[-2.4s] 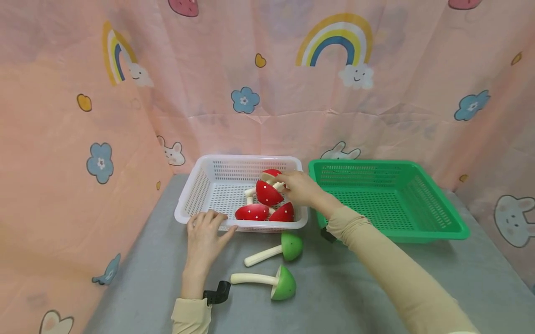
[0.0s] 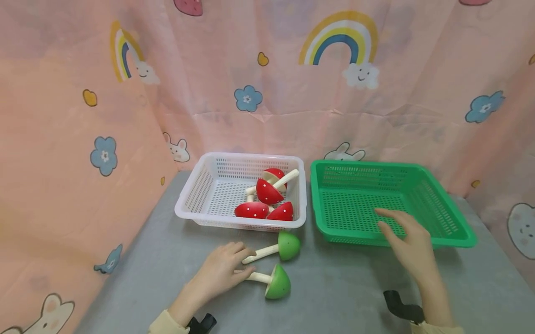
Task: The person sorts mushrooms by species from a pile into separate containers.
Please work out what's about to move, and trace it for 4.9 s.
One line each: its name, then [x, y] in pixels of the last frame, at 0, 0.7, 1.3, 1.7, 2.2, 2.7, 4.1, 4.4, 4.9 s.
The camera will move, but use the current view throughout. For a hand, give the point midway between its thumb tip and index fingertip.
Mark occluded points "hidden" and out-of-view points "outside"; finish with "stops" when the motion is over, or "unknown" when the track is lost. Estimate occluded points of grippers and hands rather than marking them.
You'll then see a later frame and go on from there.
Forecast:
green-capped toy mushroom: [269, 280] [269, 280] [269, 280] [269, 280] [282, 274] [313, 260] [369, 214] [374, 218] [371, 224]
left hand: [263, 262] [263, 275] [263, 277] [263, 275] [273, 270] [302, 254] [359, 212] [364, 215] [362, 224]
right hand: [381, 215] [403, 224] [404, 231] [403, 233] stops

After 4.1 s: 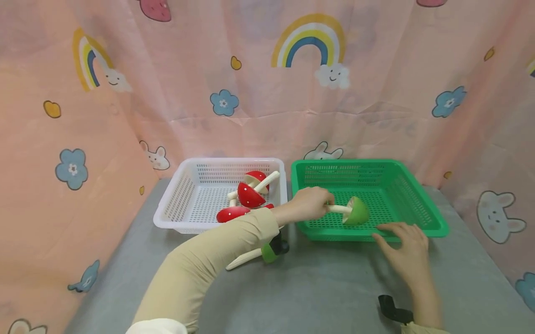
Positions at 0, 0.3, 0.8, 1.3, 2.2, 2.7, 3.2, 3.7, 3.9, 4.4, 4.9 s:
green-capped toy mushroom: [348, 211] [353, 214] [351, 220] [344, 222] stops
left hand: [338, 209] [343, 212] [342, 220] [341, 217] [320, 234] [287, 245] [269, 246] [256, 255] [254, 256] [253, 254] [263, 256]

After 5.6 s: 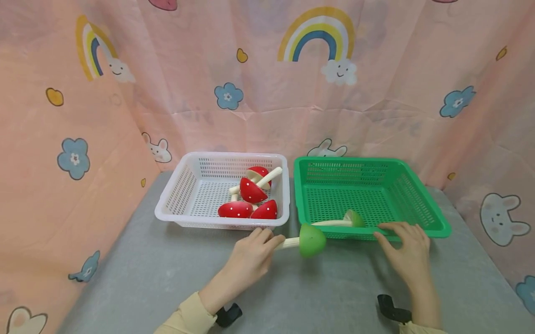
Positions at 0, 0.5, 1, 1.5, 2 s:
green-capped toy mushroom: [302, 241] [331, 219] [348, 207] [357, 197] [358, 200]
left hand: [287, 247] [311, 225] [328, 210] [340, 201] [343, 206]

